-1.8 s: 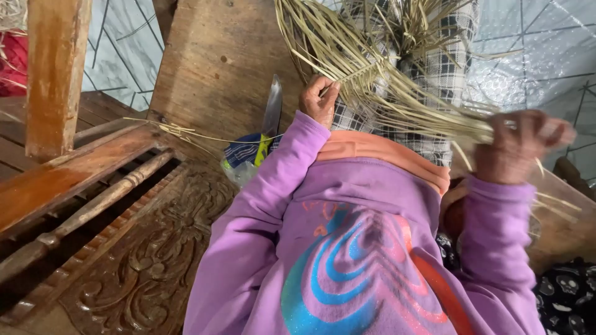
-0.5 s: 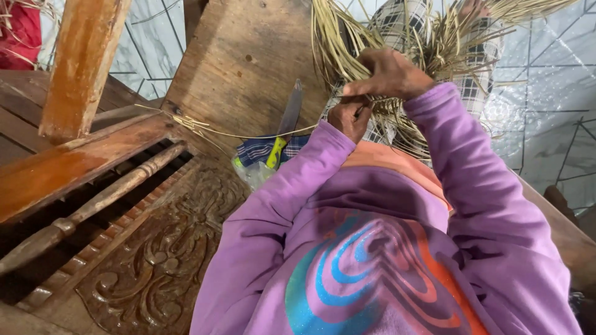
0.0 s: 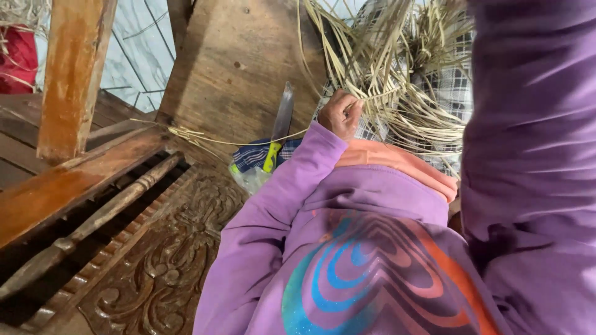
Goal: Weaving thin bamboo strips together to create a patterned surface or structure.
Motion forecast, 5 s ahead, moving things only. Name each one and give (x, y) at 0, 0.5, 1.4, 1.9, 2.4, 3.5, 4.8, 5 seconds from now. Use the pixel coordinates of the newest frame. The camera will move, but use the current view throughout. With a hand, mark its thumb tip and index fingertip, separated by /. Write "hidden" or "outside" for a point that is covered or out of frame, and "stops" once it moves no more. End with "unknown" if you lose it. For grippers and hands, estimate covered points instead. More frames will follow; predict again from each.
left hand: (359, 101)/(357, 108) (364, 99)/(357, 107) (366, 100)/(366, 100) (365, 97)/(366, 98) (359, 94)/(360, 94) (356, 89)/(357, 89) (359, 90)/(362, 87) (359, 92)/(363, 87)

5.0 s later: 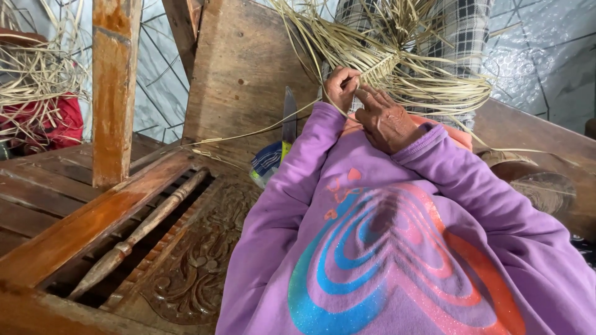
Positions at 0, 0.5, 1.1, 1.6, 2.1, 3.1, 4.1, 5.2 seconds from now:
woven bamboo strip piece with loose ends: (377, 67) (377, 68) (373, 67) (371, 68) (371, 68) (370, 71) (366, 76) (364, 74)
left hand: (358, 79)/(360, 74) (359, 80)/(359, 79) (355, 76)/(353, 81) (355, 77)/(355, 77) (356, 78)/(355, 77) (356, 82)/(350, 81) stops
right hand: (362, 125)/(365, 117) (361, 121)/(365, 114) (456, 89)/(450, 98) (369, 95)/(374, 93) (362, 93)/(372, 93) (329, 72)/(329, 72) (370, 81)/(371, 62) (363, 73)/(372, 76)

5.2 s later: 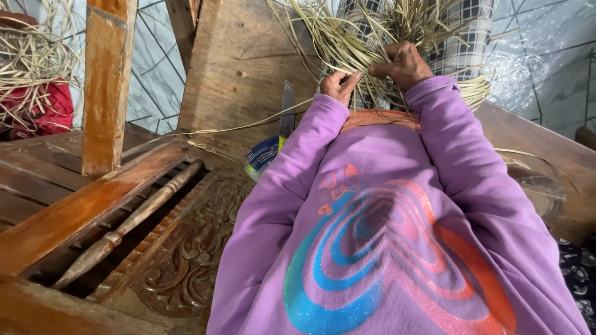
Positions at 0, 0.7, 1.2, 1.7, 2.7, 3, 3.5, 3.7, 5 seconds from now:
right hand: (371, 70)/(379, 73) (385, 45)/(385, 50) (349, 61)/(349, 60) (355, 67)/(357, 68) (349, 87)/(350, 84) (362, 116)/(368, 109) (365, 114)/(362, 107) (402, 108)/(406, 99) (346, 56)/(344, 58)

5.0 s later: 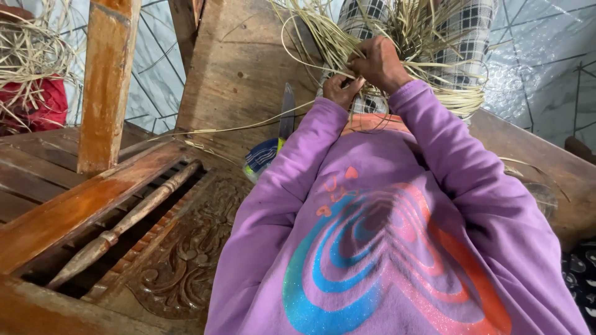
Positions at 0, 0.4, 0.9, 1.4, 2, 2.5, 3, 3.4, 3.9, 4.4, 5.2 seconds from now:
right hand: (349, 60)/(348, 62) (367, 56)/(369, 59) (375, 61)/(377, 59) (355, 64)/(364, 60) (356, 66)/(355, 65) (353, 65)/(358, 64) (355, 68)/(352, 71) (367, 74)/(356, 68) (361, 71)/(361, 71) (351, 65)/(361, 68) (344, 68)/(348, 68)

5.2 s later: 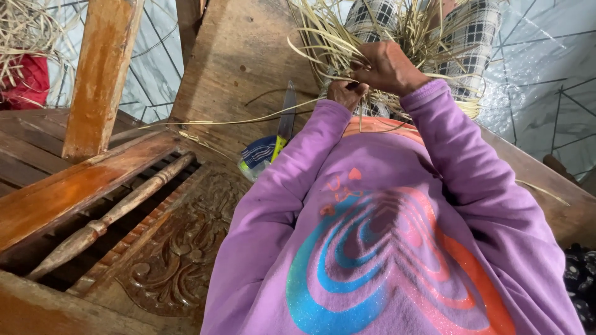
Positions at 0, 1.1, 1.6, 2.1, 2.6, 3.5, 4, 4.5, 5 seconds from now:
left hand: (367, 83)/(360, 88) (372, 85)/(367, 87) (374, 84)/(368, 85) (373, 82)/(365, 82) (371, 85)/(367, 83) (367, 85)/(367, 80) (340, 72)/(340, 72) (368, 80)/(364, 80) (364, 82)/(358, 86)
right hand: (353, 71)/(357, 71) (473, 117)/(476, 103) (389, 78)/(390, 70) (386, 85)/(386, 73) (385, 85)/(396, 88) (410, 60)/(416, 71) (379, 103)/(383, 93) (377, 92)/(381, 103) (368, 68)/(369, 71)

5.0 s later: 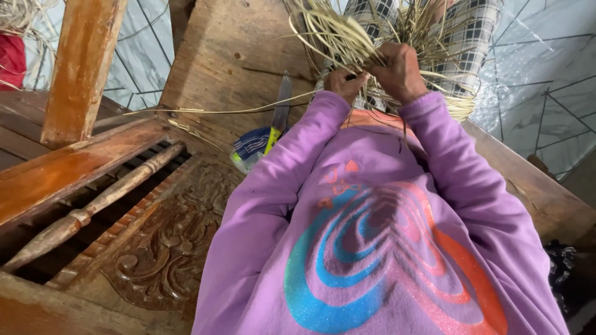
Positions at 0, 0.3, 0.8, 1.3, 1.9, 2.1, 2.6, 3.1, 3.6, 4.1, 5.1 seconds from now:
woven bamboo strip piece with loose ends: (377, 73) (377, 75) (377, 73) (378, 74) (381, 75) (378, 75) (380, 76) (384, 77) (388, 75) stops
left hand: (363, 78)/(357, 82) (359, 79)/(358, 76) (364, 76)/(355, 74) (368, 75)/(364, 72) (366, 79)/(354, 84) (361, 85)/(347, 85) (369, 83)/(361, 81) (374, 73)/(364, 66) (376, 79)/(370, 75) (373, 79)/(371, 74) (365, 83)/(359, 74)
right hand: (369, 64)/(369, 66) (352, 61)/(350, 60) (374, 59)/(372, 62) (373, 63)/(371, 60) (356, 61)/(358, 61) (364, 81)/(367, 85) (368, 118)/(366, 109) (398, 85)/(397, 86) (380, 93)/(392, 99) (382, 91)/(386, 96) (375, 73)/(366, 52)

